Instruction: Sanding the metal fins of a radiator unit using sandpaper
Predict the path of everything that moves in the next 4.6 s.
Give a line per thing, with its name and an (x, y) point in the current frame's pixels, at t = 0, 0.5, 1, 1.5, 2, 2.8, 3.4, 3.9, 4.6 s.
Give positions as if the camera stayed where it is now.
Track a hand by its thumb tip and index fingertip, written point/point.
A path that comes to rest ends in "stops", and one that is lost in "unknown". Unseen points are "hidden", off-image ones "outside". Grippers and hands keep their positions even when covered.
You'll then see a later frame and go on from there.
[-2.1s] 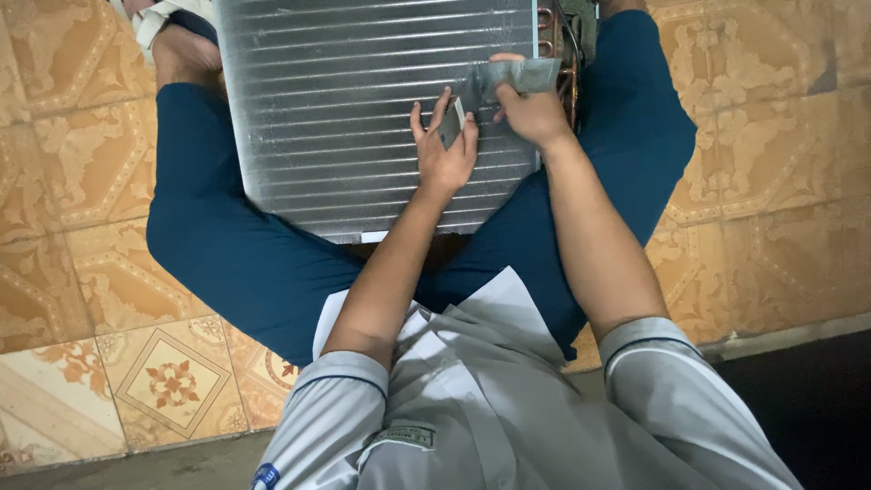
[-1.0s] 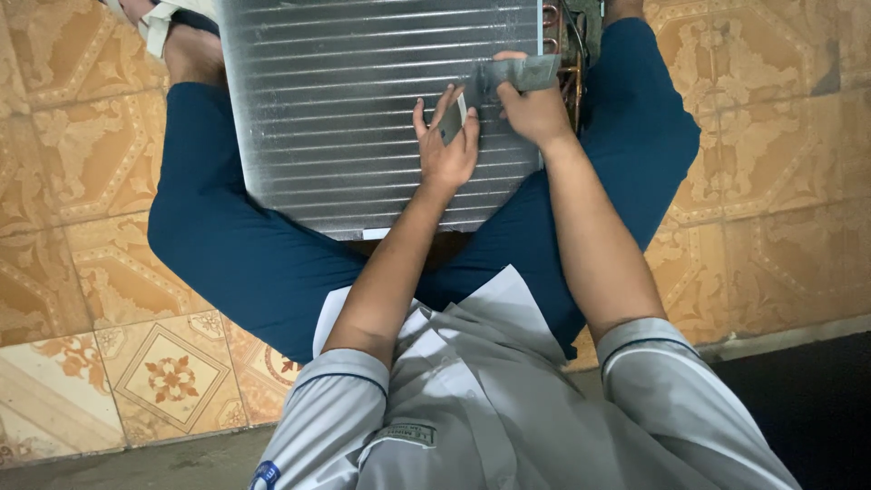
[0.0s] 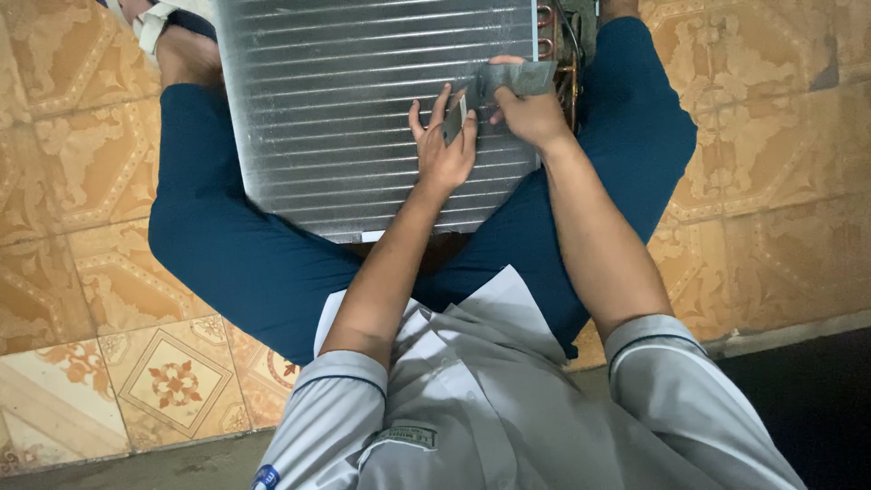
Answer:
light gray flat metal blade: (517, 79) (534, 67) (522, 71) (519, 72) (520, 73) (527, 73) (521, 74) stops
right hand: (500, 93)/(490, 60) (512, 80)/(506, 49) (507, 89)/(494, 60) (504, 91)/(492, 61) (503, 89)/(493, 60) (505, 84)/(498, 51) (505, 90)/(495, 65) stops

